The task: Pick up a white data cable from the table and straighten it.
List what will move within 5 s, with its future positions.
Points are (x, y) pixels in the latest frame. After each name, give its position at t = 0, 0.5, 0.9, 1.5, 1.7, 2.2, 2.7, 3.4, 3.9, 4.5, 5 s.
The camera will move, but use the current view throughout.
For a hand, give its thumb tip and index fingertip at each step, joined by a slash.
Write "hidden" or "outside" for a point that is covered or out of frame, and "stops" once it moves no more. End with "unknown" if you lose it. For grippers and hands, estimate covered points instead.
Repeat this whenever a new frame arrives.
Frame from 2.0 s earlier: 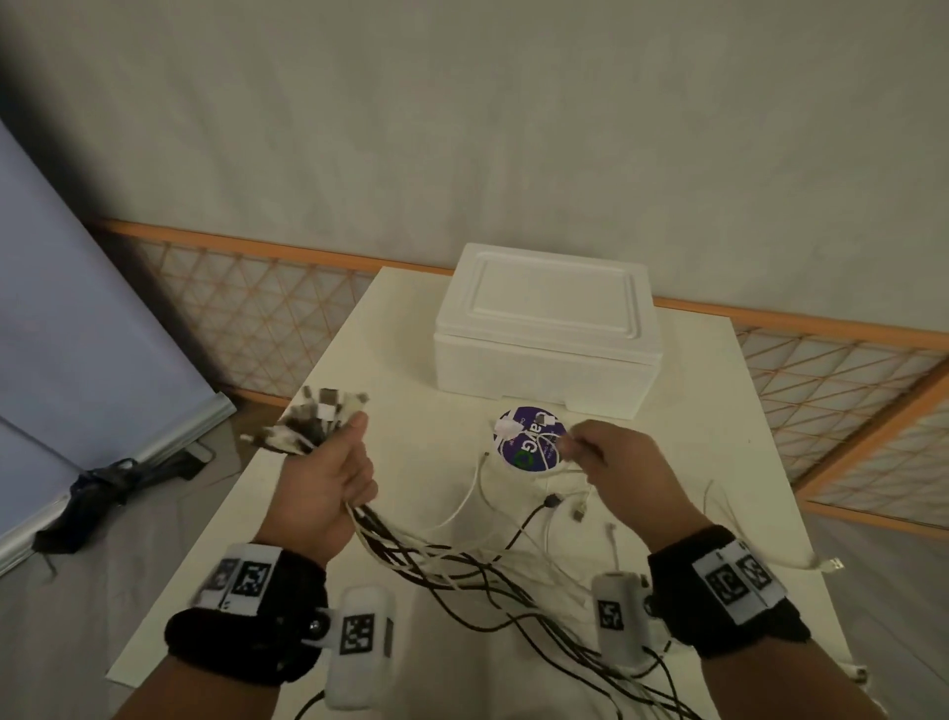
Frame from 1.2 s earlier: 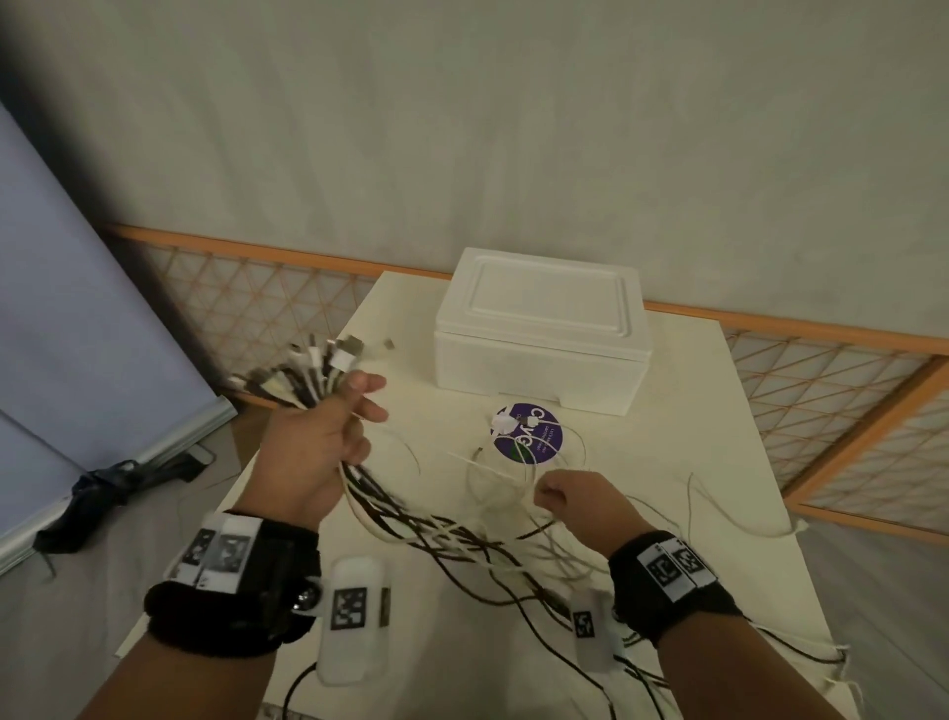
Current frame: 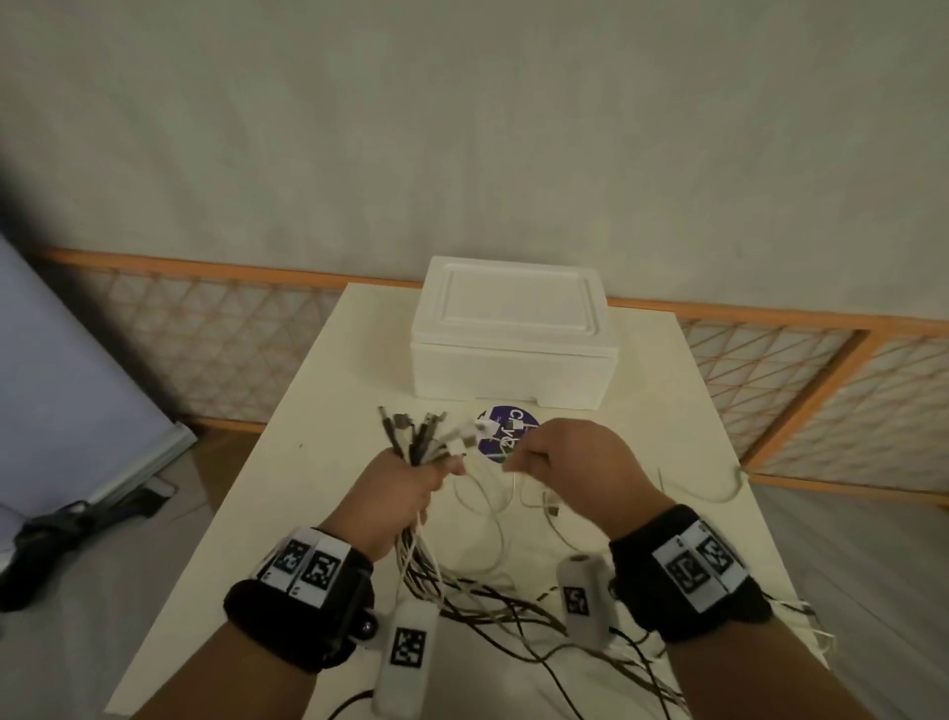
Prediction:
bundle of black and white data cables: (420, 570) (373, 575) (368, 582) (377, 524) (371, 554) (389, 608) (416, 544) (406, 532) (362, 531) (391, 556) (365, 544)
white data cable: hidden hidden hidden hidden hidden hidden hidden hidden hidden (453, 426) (499, 465)
left hand: (459, 459)/(452, 473) (397, 456)/(409, 472) (370, 453)/(391, 463) (366, 424)/(353, 477) (259, 434)/(246, 490) (357, 483)/(338, 516) (455, 459)/(462, 467) (418, 485)/(426, 454) (324, 421)/(332, 450) (429, 448)/(427, 463) (345, 426)/(355, 439)
right hand: (503, 460)/(515, 466) (581, 447)/(604, 455) (516, 434)/(518, 456) (402, 587)/(406, 549) (498, 559)/(499, 545) (534, 554)/(558, 548) (481, 512)/(465, 498) (442, 489)/(440, 439) (478, 483)/(480, 491) (459, 480)/(457, 474) (518, 448)/(528, 460)

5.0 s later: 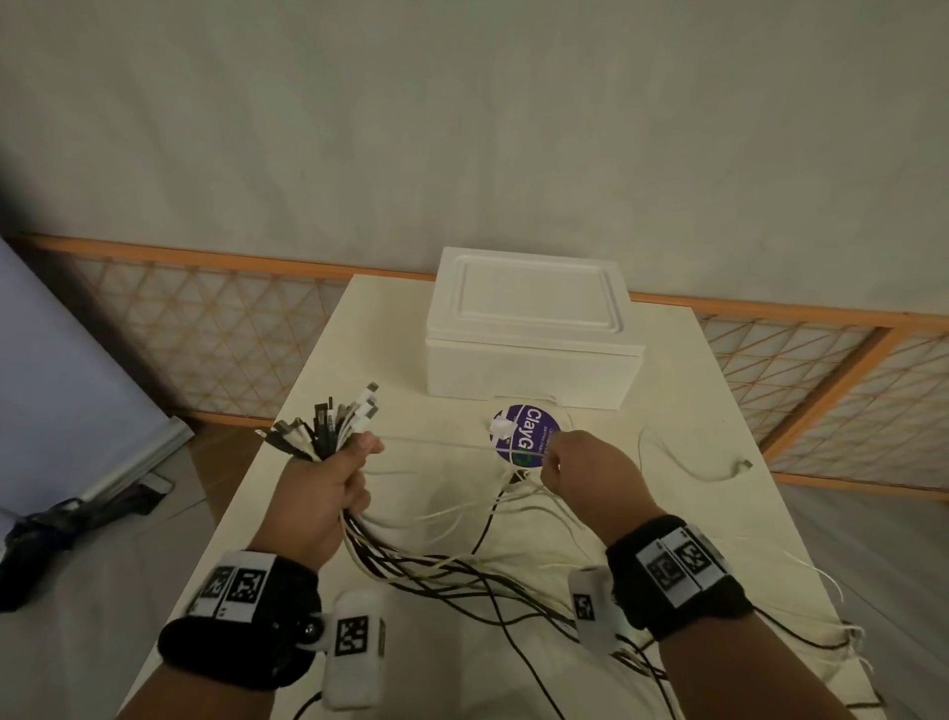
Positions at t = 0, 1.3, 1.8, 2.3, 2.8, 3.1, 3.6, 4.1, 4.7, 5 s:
bundle of black and white data cables: (389, 561) (392, 587) (376, 580) (387, 587) (357, 597) (387, 574) (434, 523) (354, 549) (404, 504) (403, 519)
white data cable: (526, 472) (706, 408) (728, 524) hidden hidden hidden hidden hidden hidden hidden
white data cable: hidden (574, 477) (574, 477) (574, 477) (580, 486) (583, 392) (467, 461) (684, 463) hidden hidden
left hand: (364, 432)/(375, 446) (345, 452)/(351, 468) (287, 456)/(282, 502) (339, 459)/(321, 481) (290, 468)/(273, 491) (331, 435)/(316, 472) (404, 405)/(423, 431) (237, 462)/(229, 477) (333, 383)/(334, 435) (232, 406)/(240, 457)
right hand: (548, 455)/(557, 467) (756, 431)/(751, 438) (879, 475)/(865, 466) (544, 498)/(544, 501) (593, 503)/(603, 490) (583, 396)/(576, 403) (459, 470)/(475, 463) (730, 463)/(751, 466) (465, 529)/(455, 494) (584, 566)/(584, 550)

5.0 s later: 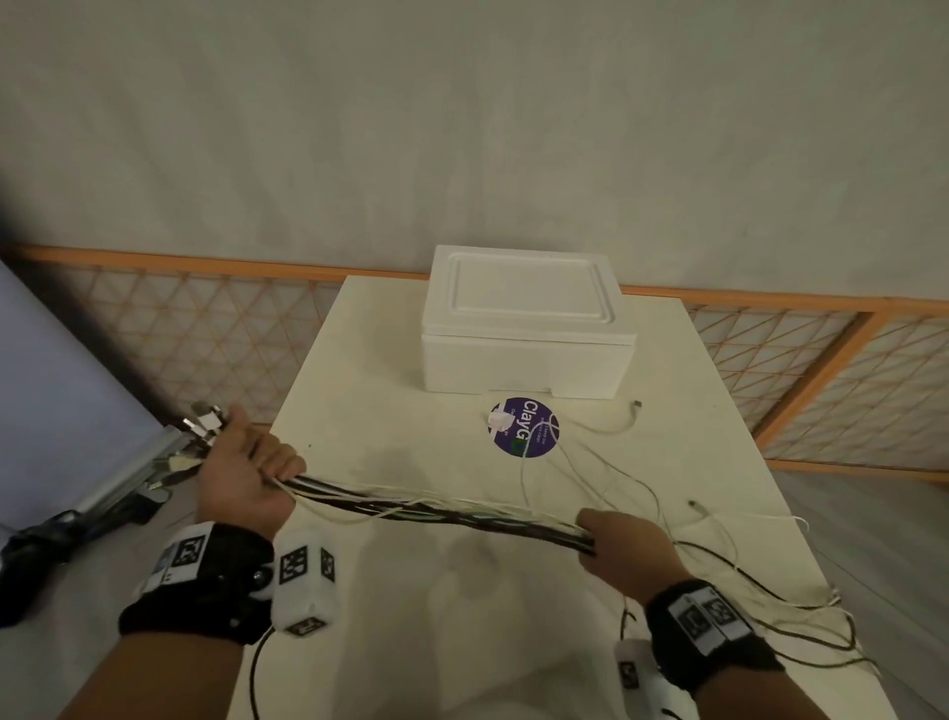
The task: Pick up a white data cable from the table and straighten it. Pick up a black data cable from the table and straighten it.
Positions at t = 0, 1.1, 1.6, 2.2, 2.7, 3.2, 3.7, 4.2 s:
bundle of black and white data cables: (408, 508) (369, 493) (359, 468) (437, 459) (451, 484) (447, 469) (430, 468) (533, 382)
left hand: (236, 403)/(246, 451) (182, 408)/(205, 447) (165, 364)/(189, 409) (316, 357)/(336, 407) (379, 363)/(384, 418) (408, 368)/(418, 436) (321, 390)/(334, 416) (311, 367)/(259, 370)
right hand: (585, 548)/(584, 533) (680, 461)/(699, 469) (575, 524)/(579, 526) (521, 472)/(530, 422) (476, 526)/(480, 433) (426, 480)/(445, 420) (542, 497)/(556, 503) (581, 374)/(589, 375)

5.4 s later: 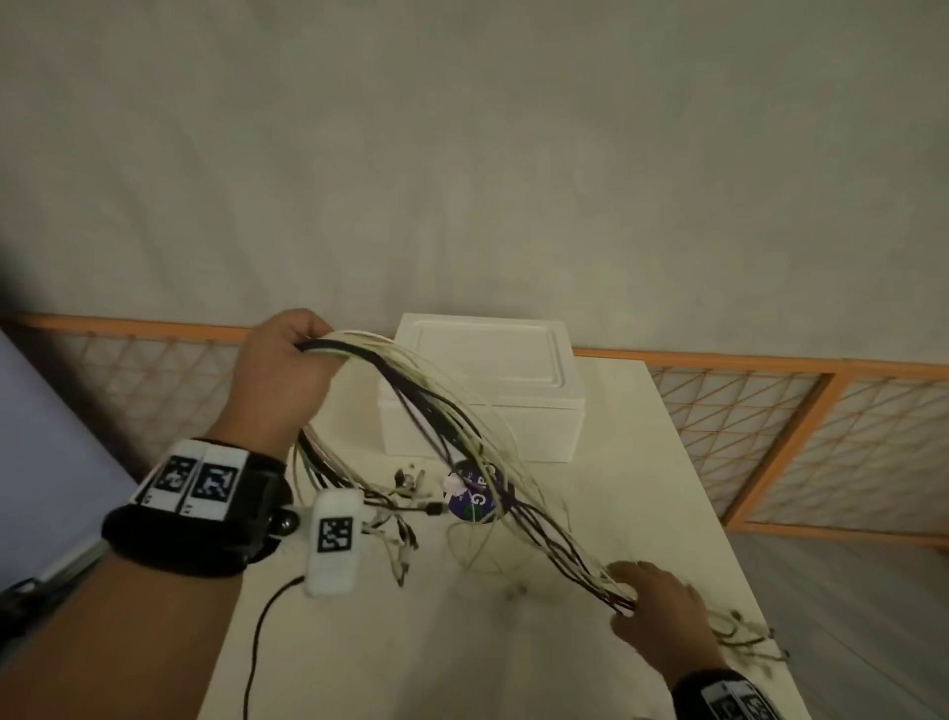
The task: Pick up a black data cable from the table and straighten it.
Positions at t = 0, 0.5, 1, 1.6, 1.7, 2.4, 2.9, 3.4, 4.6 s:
bundle of black and white data cables: (430, 404) (408, 355) (450, 454) (458, 466) (453, 463) (399, 400) (473, 451) (480, 490) (460, 492)
left hand: (345, 349)/(342, 356) (362, 342)/(360, 352) (460, 479)/(455, 473) (450, 464)/(439, 469) (431, 456)/(411, 468) (342, 376)/(341, 393) (460, 458)/(448, 471) (472, 487)/(461, 501) (429, 484)/(422, 496)
right hand: (609, 615)/(600, 561) (569, 457)/(590, 372) (451, 466)/(446, 429) (461, 482)/(458, 450) (453, 480)/(462, 467) (567, 599)/(565, 610) (476, 480)/(460, 469) (503, 509)/(493, 486) (491, 562)/(467, 556)

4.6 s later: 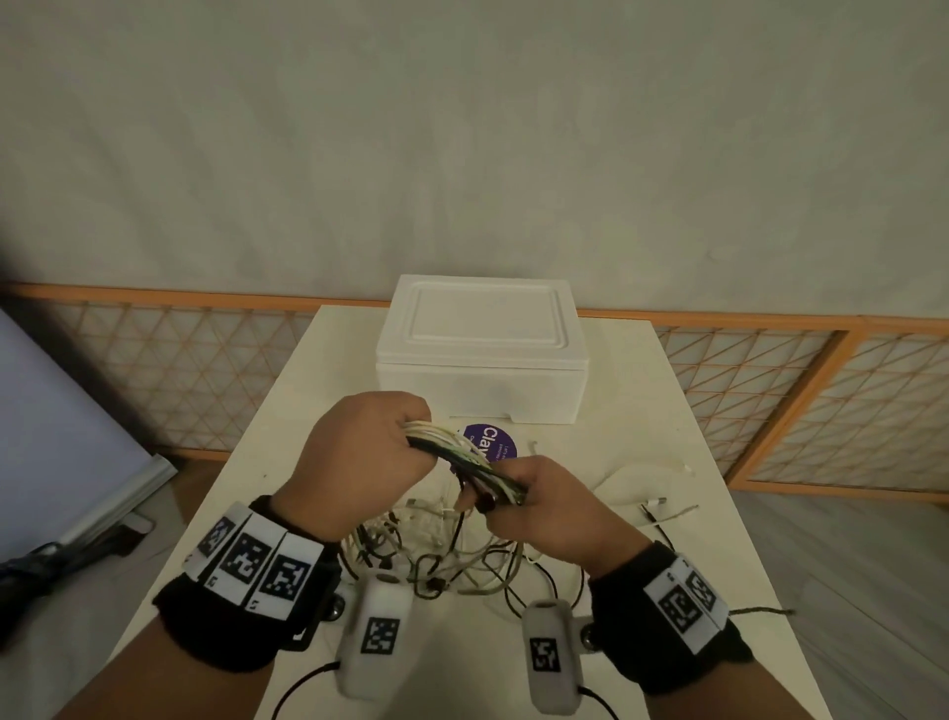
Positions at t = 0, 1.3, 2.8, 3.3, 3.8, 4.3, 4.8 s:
bundle of black and white data cables: (457, 454) (436, 455) (467, 509) (443, 439) (417, 408) (374, 418) (386, 398)
left hand: (424, 446)/(417, 458) (408, 467)/(379, 476) (452, 510)/(442, 481) (316, 366)/(294, 392) (381, 387)/(385, 389) (305, 346)/(299, 359) (262, 336)/(275, 329)
right hand: (490, 523)/(465, 518) (475, 470)/(477, 461) (479, 532)/(482, 505) (659, 575)/(658, 560) (445, 418)/(427, 412) (469, 558)/(482, 556) (646, 595)/(669, 588)

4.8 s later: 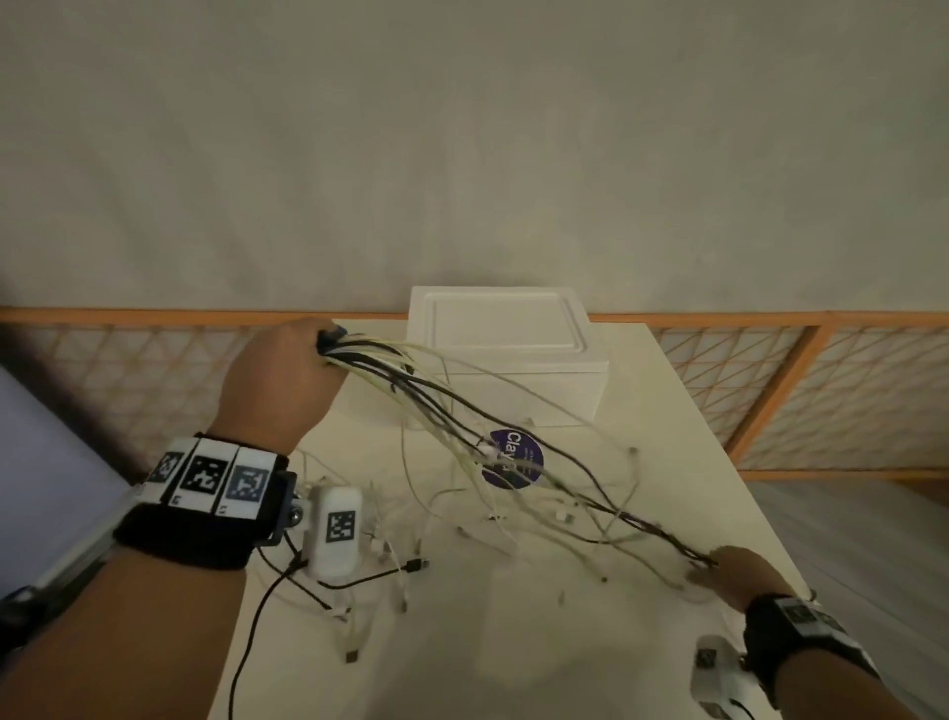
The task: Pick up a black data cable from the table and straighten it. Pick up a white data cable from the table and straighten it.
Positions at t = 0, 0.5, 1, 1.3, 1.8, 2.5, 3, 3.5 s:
bundle of black and white data cables: (437, 408) (472, 440) (441, 490) (432, 492) (417, 466) (475, 522) (457, 490) (473, 478)
left hand: (334, 351)/(343, 344) (451, 439)/(455, 410) (444, 466)/(436, 397) (439, 499)/(436, 433) (381, 414)/(405, 438) (356, 440)/(349, 473) (454, 424)/(466, 452) (497, 473)/(507, 487)
right hand: (687, 581)/(706, 573) (471, 449)/(443, 352) (431, 488)/(427, 373) (438, 516)/(426, 419) (434, 479)/(446, 470) (616, 590)/(621, 555) (450, 516)/(451, 476) (481, 414)/(457, 374)

